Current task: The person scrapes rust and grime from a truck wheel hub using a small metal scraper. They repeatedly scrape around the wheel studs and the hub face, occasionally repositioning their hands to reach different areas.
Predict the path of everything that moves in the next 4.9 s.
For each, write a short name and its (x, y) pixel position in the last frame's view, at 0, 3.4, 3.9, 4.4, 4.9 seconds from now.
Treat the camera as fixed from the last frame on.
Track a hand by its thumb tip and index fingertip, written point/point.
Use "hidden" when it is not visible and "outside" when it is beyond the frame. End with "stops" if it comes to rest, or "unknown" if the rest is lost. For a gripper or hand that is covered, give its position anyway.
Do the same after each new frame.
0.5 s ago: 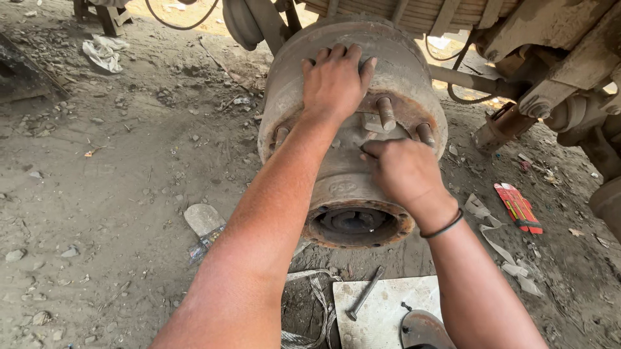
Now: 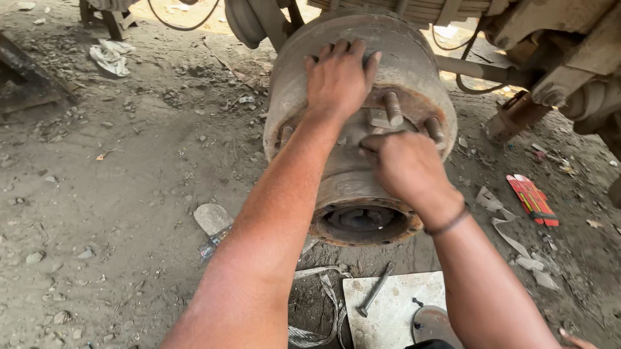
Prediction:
small metal scraper: hidden (480, 220) (409, 171) (406, 155) (389, 160)
left hand: (376, 55)/(359, 44) (350, 59)/(325, 53) (376, 65)/(352, 50) (386, 68)/(362, 58) (389, 90)/(392, 60)
right hand: (363, 151)/(360, 149) (474, 204)/(465, 218) (396, 174)/(400, 167) (394, 161)/(400, 156) (383, 164)/(386, 158)

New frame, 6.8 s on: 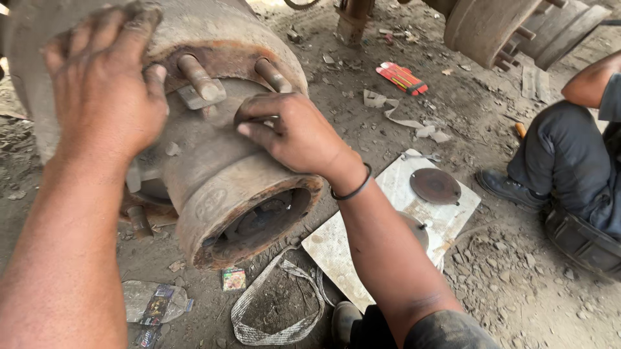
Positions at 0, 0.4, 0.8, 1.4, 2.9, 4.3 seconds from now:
small metal scraper: (254, 120) (256, 123) (248, 126) (242, 127) (232, 130) (261, 123)
left hand: (158, 74)/(147, 22) (165, 69)/(155, 15) (168, 66)/(155, 11) (159, 72)/(148, 15) stops
right hand: (247, 136)/(243, 127) (243, 132)/(243, 121) (239, 134)/(238, 124) (234, 139)/(234, 127) (226, 141)/(221, 127) (250, 133)/(246, 123)

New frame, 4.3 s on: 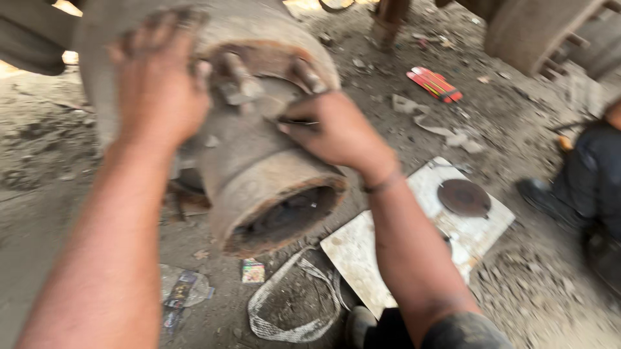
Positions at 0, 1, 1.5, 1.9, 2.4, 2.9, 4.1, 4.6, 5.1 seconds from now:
small metal scraper: (294, 121) (297, 110) (287, 112) (291, 111) (317, 91) (307, 98) (313, 97) (299, 101) (300, 100)
left hand: (202, 70)/(200, 18) (210, 62)/(202, 14) (209, 60)/(204, 16) (211, 60)/(207, 17) (209, 62)/(205, 17) stops
right hand: (283, 131)/(280, 120) (282, 118)/(285, 112) (276, 115)/(277, 112) (282, 113)/(283, 109) (296, 93)/(294, 97) (290, 99)/(287, 107) (297, 97)/(285, 94) (294, 101)/(283, 95) (292, 102)/(280, 95)

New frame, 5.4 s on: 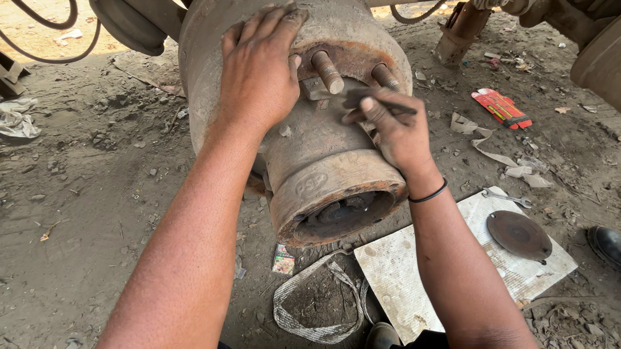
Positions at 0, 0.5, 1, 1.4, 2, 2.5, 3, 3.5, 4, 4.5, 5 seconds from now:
small metal scraper: (376, 102) (370, 103) (370, 107) (359, 107) (351, 109) (360, 112) (365, 106) (364, 107) (366, 108) (385, 104) (381, 105)
left hand: (293, 58)/(296, 13) (293, 58)/(296, 12) (292, 60)/(297, 12) (286, 61)/(287, 15) (280, 65)/(280, 21) (277, 64)/(278, 20) (276, 62)/(276, 20) (273, 63)/(270, 26) (284, 61)/(285, 17) stops
right hand: (363, 105)/(351, 99) (358, 108)/(349, 99) (356, 109)/(354, 102) (348, 111)/(345, 103) (342, 115)/(335, 105) (346, 113)/(338, 109) (352, 111)/(343, 104) (353, 111)/(343, 103) (353, 113)/(351, 104) (370, 105)/(362, 98) (367, 108)/(360, 102)

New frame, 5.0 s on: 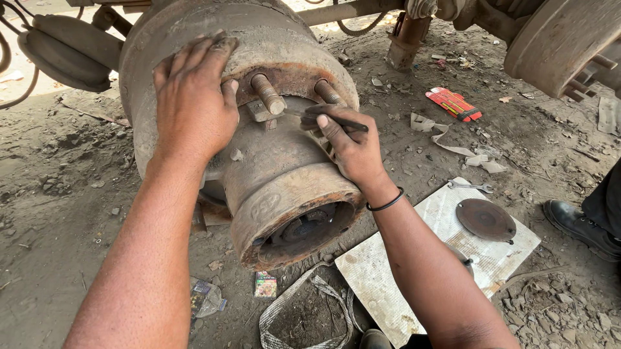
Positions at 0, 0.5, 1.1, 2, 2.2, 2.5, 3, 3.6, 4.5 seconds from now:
small metal scraper: (330, 118) (318, 127) (326, 123) (334, 119) (340, 117) (332, 121) (333, 124) (333, 118) (341, 121)
right hand: (317, 122)/(310, 117) (309, 129)/(306, 123) (311, 124)/(308, 117) (319, 120)/(312, 117) (323, 118)/(314, 112) (317, 122)/(309, 114) (316, 123)/(309, 112) (319, 118)/(319, 117) (321, 116)/(322, 119)

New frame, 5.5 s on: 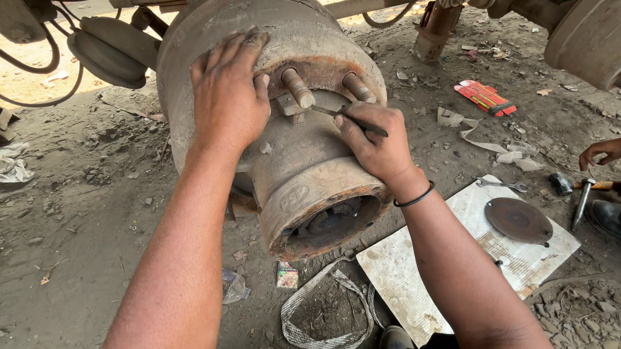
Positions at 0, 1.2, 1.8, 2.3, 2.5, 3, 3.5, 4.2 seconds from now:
small metal scraper: (351, 119) (366, 112) (345, 104) (348, 112) (321, 131) (272, 157) (272, 174) (294, 226)
left hand: (265, 80)/(259, 37) (265, 77)/(260, 35) (269, 72)/(270, 40) (270, 67)/(273, 40) (268, 67)/(275, 39) (220, 142)/(216, 138) (263, 170)/(273, 174) (284, 225)/(283, 218)
right hand: (340, 119)/(344, 117) (344, 111)/(339, 117) (329, 105)/(335, 100) (327, 115)/(331, 106) (309, 135)/(314, 128) (263, 166)/(267, 159) (279, 179)/(268, 168) (295, 153)/(287, 137)

